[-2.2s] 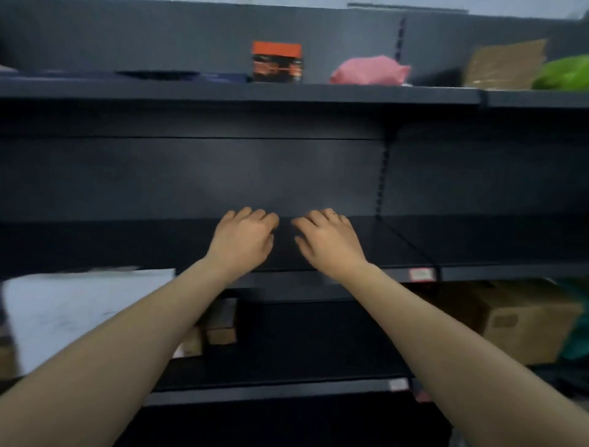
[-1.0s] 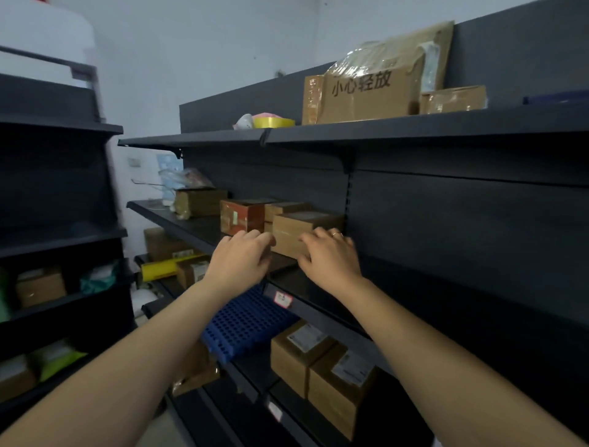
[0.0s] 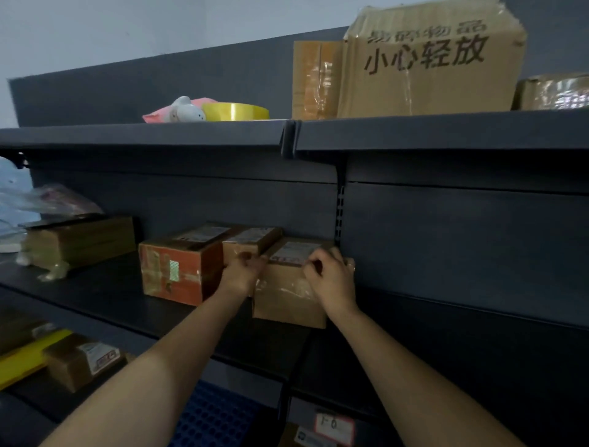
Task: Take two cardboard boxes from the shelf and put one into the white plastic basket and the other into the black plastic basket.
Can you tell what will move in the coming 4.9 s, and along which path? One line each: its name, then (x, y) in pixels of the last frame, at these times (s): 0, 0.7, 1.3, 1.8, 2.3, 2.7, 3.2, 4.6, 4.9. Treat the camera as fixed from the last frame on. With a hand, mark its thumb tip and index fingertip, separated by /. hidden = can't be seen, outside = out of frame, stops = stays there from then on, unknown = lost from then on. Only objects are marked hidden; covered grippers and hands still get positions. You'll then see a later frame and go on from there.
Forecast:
plain brown cardboard box with white label: (294, 281) (301, 280) (315, 278) (313, 263) (214, 247) (173, 211) (188, 218) (308, 280) (447, 300)
orange and brown cardboard box: (186, 264) (186, 264) (186, 264) (186, 264) (186, 264) (186, 264) (181, 278) outside (413, 446)
left hand: (264, 249)/(254, 253) (260, 249)/(256, 230) (265, 266)/(273, 238) (234, 285)/(238, 254) (156, 249)/(171, 236) (110, 208)/(142, 210) (140, 217)/(174, 231) (154, 296)/(235, 289) (341, 302)/(356, 296)
right hand: (305, 261)/(307, 265) (310, 264)/(315, 276) (324, 260)/(329, 271) (332, 260)/(343, 258) (229, 227)/(239, 235) (174, 186)/(192, 204) (196, 185)/(213, 209) (461, 293)/(367, 307) outside/(549, 352)

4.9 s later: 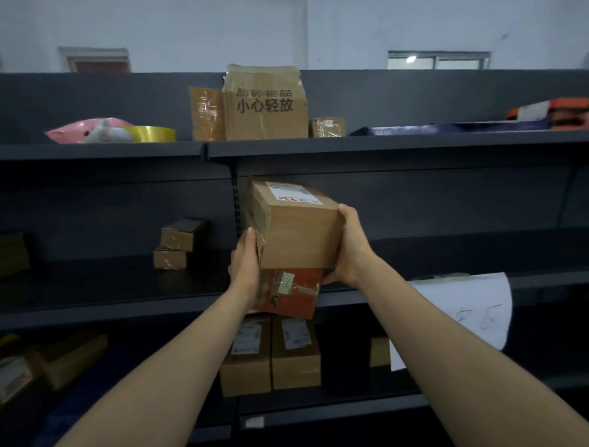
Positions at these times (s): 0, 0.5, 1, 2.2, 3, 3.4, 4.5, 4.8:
plain brown cardboard box with white label: (293, 223) (312, 217) (365, 227) (507, 260) outside outside outside outside
orange and brown cardboard box: (287, 290) (297, 273) (300, 260) (420, 255) outside outside outside outside
left hand: (244, 234)/(253, 238) (273, 209)/(279, 212) (304, 240)/(296, 236) (421, 267)/(392, 255) outside outside outside outside
right hand: (337, 204)/(316, 223) (341, 194)/(328, 208) (403, 213)/(388, 220) (541, 272)/(554, 267) outside outside outside outside

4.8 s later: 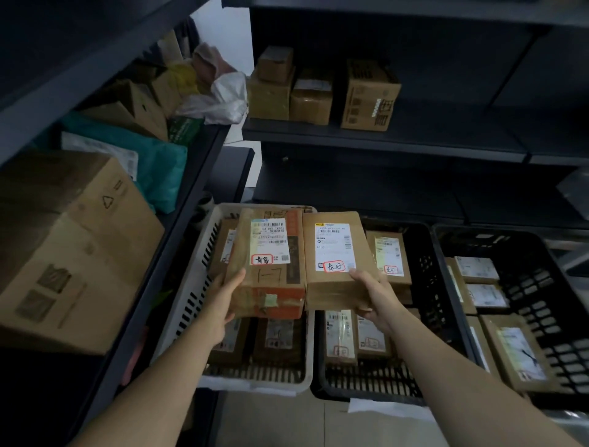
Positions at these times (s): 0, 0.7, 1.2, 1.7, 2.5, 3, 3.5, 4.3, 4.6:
plain brown cardboard box with white label: (337, 260) (325, 258) (381, 303) (362, 323) (371, 321) (350, 316) (338, 317) stops
orange and brown cardboard box: (269, 261) (251, 258) (320, 267) (330, 277) (338, 274) (328, 276) (412, 271) (542, 297) (489, 277)
left hand: (246, 269)/(240, 269) (223, 262)/(220, 261) (299, 265)/(297, 265) (316, 293)/(311, 288) (326, 290)/(318, 285) (314, 292)/(306, 286) (394, 285)/(388, 275) (501, 294)/(494, 288) (479, 283)/(475, 275)
right hand: (349, 272)/(364, 269) (333, 266)/(352, 267) (400, 304)/(407, 309) (385, 324)/(394, 323) (397, 327)/(402, 327) (383, 335)/(379, 323) (464, 287)/(417, 298) (574, 307)/(571, 307) (516, 284)/(516, 284)

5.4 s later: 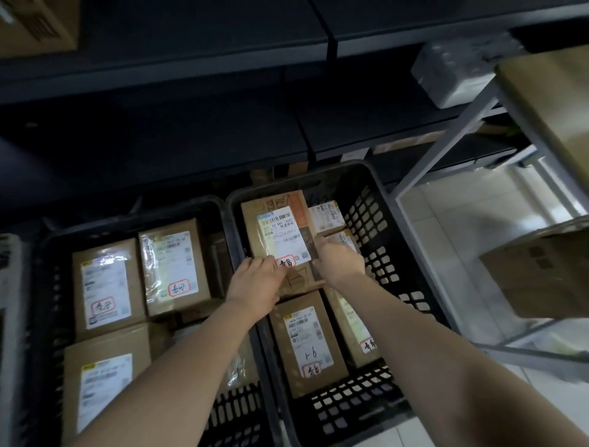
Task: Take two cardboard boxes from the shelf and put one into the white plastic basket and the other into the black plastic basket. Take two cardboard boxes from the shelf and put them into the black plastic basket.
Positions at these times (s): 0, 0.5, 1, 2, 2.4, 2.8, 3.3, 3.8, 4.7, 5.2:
left hand: (275, 288)/(287, 256) (232, 411)/(224, 380) unknown
right hand: (319, 258)/(319, 243) (288, 346)/(265, 309) unknown

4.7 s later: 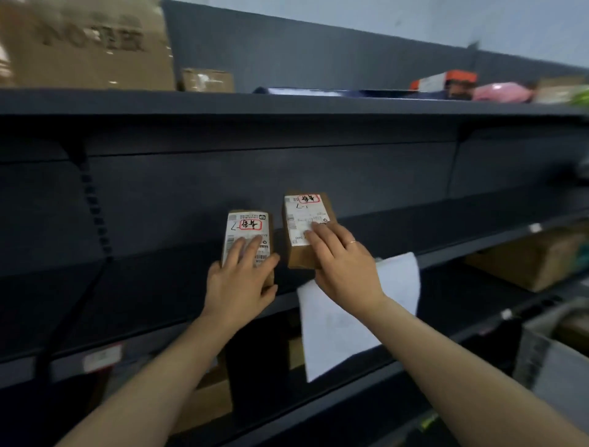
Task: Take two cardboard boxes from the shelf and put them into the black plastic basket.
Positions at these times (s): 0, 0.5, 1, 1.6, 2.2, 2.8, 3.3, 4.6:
small cardboard box with white label: (308, 228) (570, 262) outside outside outside outside outside outside
small cardboard box with white label: (248, 244) (502, 251) outside outside outside outside outside outside
left hand: (275, 292)/(272, 259) (526, 300)/(519, 262) outside outside outside outside outside outside
right hand: (324, 270)/(313, 237) (580, 307)/(584, 269) outside outside outside outside outside outside

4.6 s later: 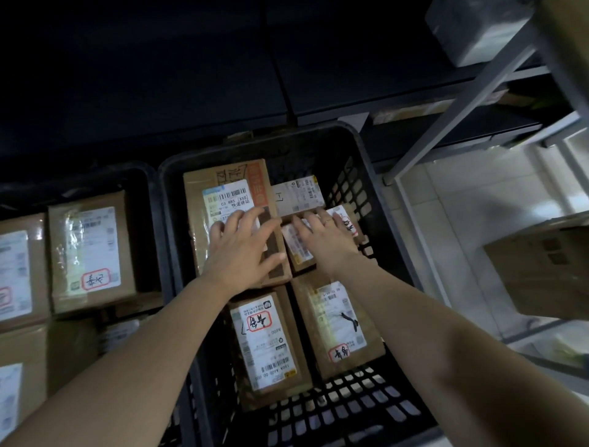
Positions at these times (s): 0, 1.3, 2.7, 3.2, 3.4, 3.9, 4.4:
small cardboard box with white label: (263, 343) (265, 357) (311, 176) (314, 189) (314, 189) (307, 188) (307, 192)
left hand: (286, 251)/(279, 214) (264, 353)/(249, 328) (291, 230)/(280, 182) (286, 227)/(274, 181) (285, 227)/(273, 183) (285, 238)/(280, 193) (299, 250)/(286, 212)
right hand: (320, 254)/(296, 209) (272, 341)/(289, 322) (300, 183)/(301, 203) (304, 197)/(298, 211) (316, 203)/(316, 207) (315, 220)/(292, 188) (316, 257)/(303, 225)

